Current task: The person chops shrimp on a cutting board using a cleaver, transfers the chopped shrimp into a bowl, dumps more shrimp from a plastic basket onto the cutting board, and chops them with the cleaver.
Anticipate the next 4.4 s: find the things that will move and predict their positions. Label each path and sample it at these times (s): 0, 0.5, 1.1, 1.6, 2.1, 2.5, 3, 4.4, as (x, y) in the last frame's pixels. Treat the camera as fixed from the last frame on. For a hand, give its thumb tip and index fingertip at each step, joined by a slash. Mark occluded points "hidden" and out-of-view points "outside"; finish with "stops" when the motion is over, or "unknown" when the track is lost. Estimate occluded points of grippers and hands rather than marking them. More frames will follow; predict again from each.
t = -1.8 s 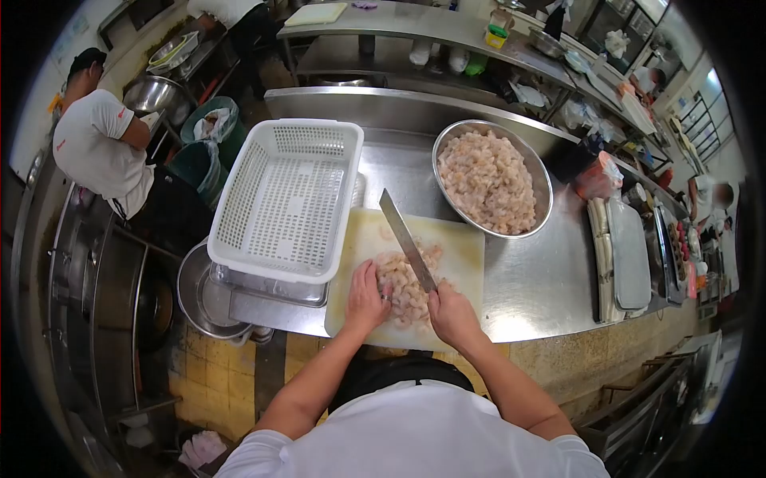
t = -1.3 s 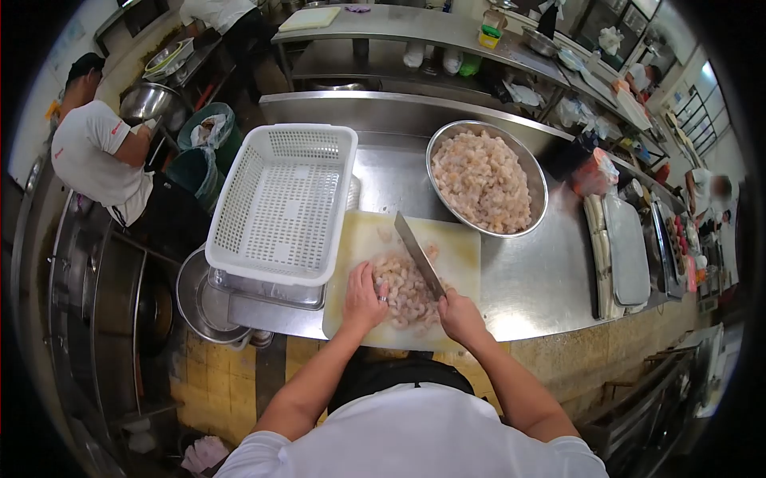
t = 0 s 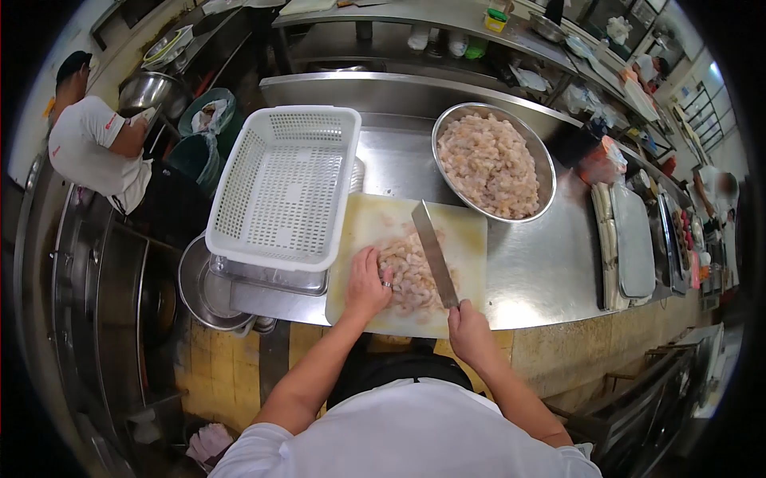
steel cleaver: (437, 259) (438, 252) (437, 265) (430, 251) (425, 247) (423, 247) (458, 242) (462, 262)
left hand: (389, 271)/(374, 249) (420, 322)/(421, 309) (416, 303)/(420, 298) (402, 291)/(400, 278) (390, 275)/(380, 256) (387, 275)/(380, 258) (428, 333)/(433, 324) (407, 225)/(400, 218)
right hand: (452, 309)/(458, 316) (455, 298)/(460, 305) (451, 309)/(459, 319) (446, 293)/(454, 303) (439, 297)/(447, 306) (439, 297)/(448, 308) (471, 290)/(475, 298) (469, 312)/(474, 319)

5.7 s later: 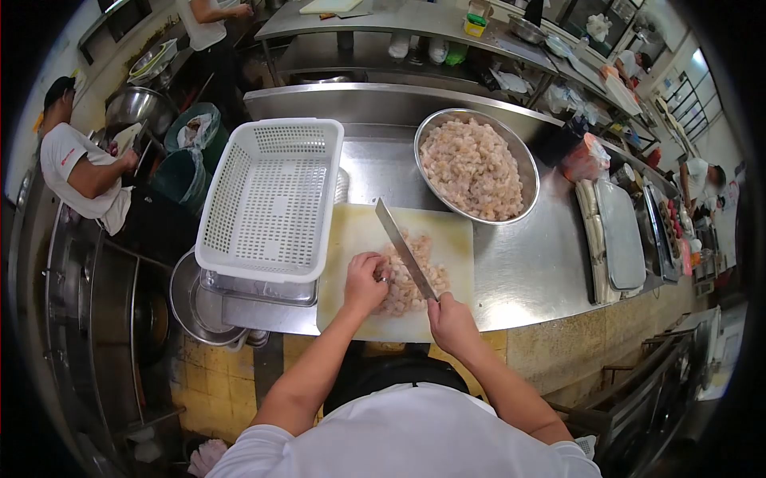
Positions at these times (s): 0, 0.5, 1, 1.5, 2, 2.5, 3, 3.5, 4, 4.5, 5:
left hand: (386, 271)/(382, 262) (376, 271)/(372, 261) (375, 273)/(370, 266) stops
right hand: (429, 302)/(440, 309) (426, 300)/(437, 306) (429, 303)/(440, 312) (426, 305)/(436, 313) (427, 301)/(437, 310) (426, 307)/(436, 315) (413, 308)/(423, 316) (416, 304)/(426, 314) (441, 301)/(452, 310) (438, 297)/(448, 306) (443, 293)/(453, 301)

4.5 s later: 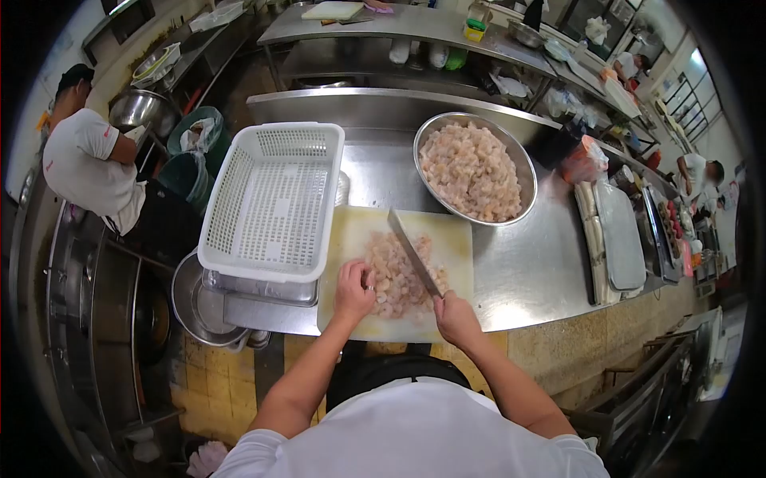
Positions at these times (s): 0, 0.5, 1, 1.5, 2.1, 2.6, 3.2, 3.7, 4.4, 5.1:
steel cleaver: (415, 257) (420, 253) (403, 247) (398, 261) (417, 249) (397, 256) (394, 257) (402, 248) (400, 257) (422, 253)
left hand: (371, 275)/(366, 268) (370, 276)/(365, 269) (372, 275)/(365, 266) (372, 275)/(365, 264) (391, 275)/(390, 267) (384, 277)/(383, 272) (370, 273)/(368, 266) (369, 281)/(362, 267) (362, 280)/(358, 266) (363, 244)/(357, 227)
right hand: (437, 296)/(447, 305) (442, 292)/(452, 300) (426, 297)/(437, 303) (418, 301)/(429, 308) (435, 298)/(443, 307) (419, 303)/(428, 310) (415, 302)/(426, 310) (421, 300)/(431, 307) (424, 305)/(434, 314) (443, 299)/(451, 309)

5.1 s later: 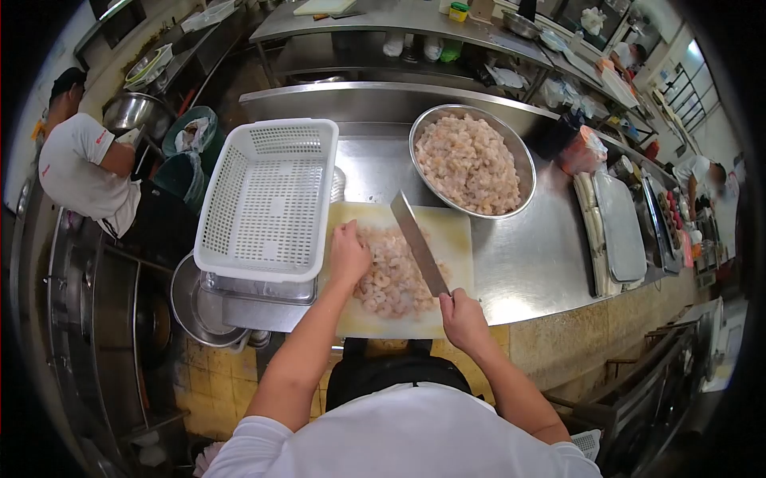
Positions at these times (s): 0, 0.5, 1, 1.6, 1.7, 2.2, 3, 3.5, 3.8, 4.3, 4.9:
steel cleaver: (420, 249) (404, 240) (398, 256) (388, 248) (386, 262) (385, 261) (385, 265) (392, 263) (390, 259) (397, 261) (407, 261)
left hand: (360, 241)/(353, 224) (362, 252)/(362, 240) (350, 271)/(345, 257) (347, 276)/(343, 265) (347, 275)/(343, 263) (350, 279)/(345, 267) (378, 321)/(377, 314) (380, 316)/(377, 312) (379, 318)/(375, 311) (393, 329)/(387, 319) (395, 320)/(391, 315)
right hand: (442, 295)/(451, 305) (424, 294)/(434, 301) (419, 297)/(431, 302) (415, 296)/(427, 301) (413, 302)/(425, 307) (413, 302)/(425, 307) (408, 310)/(421, 312) (416, 319)/(425, 330) (411, 311)/(420, 321) (418, 312)/(428, 323) (430, 310)/(438, 320)

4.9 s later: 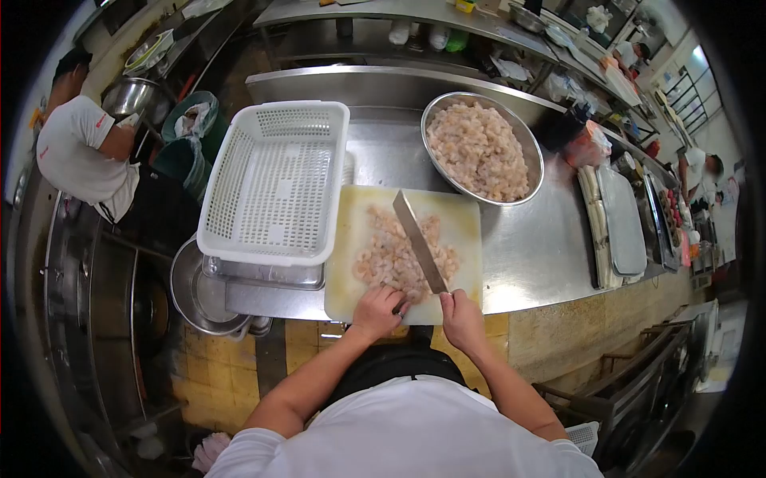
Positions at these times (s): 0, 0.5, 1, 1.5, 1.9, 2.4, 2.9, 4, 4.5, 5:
steel cleaver: (420, 245) (423, 251) (406, 256) (405, 257) (415, 242) (404, 245) (400, 241) (400, 251) (397, 254) (393, 251)
left hand: (406, 305)/(402, 300) (407, 301)/(405, 298) (407, 300)/(404, 297) (401, 301)/(400, 296) (398, 301)/(397, 294) (384, 289)/(381, 279) (390, 292)/(387, 283) (397, 301)/(394, 294) (397, 294)/(395, 290) (394, 295)/(393, 288)
right hand: (444, 294)/(451, 305) (446, 305)/(453, 316) (430, 305)/(439, 314) (425, 304)/(435, 313) (439, 297)/(447, 308) (428, 291)/(436, 301) (421, 293)/(430, 306) (425, 306)/(436, 315) (418, 302)/(429, 310) (417, 297)/(427, 305)

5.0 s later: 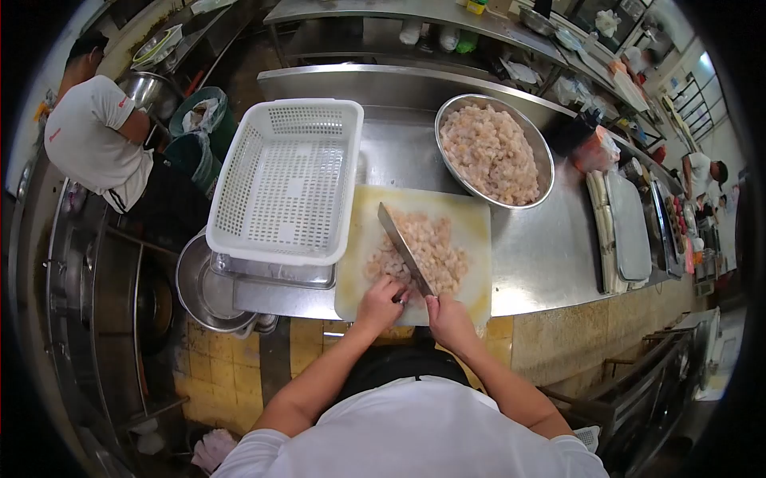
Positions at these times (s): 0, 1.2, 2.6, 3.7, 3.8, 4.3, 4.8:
steel cleaver: (406, 252) (399, 250) (400, 234) (410, 234) (412, 228) (408, 245) (407, 247)
left hand: (405, 295)/(404, 289) (382, 280)/(373, 264) (386, 280)/(381, 274) (393, 298)/(391, 286) (391, 297)/(391, 287) (397, 302)/(393, 284) (392, 298)/(391, 291)

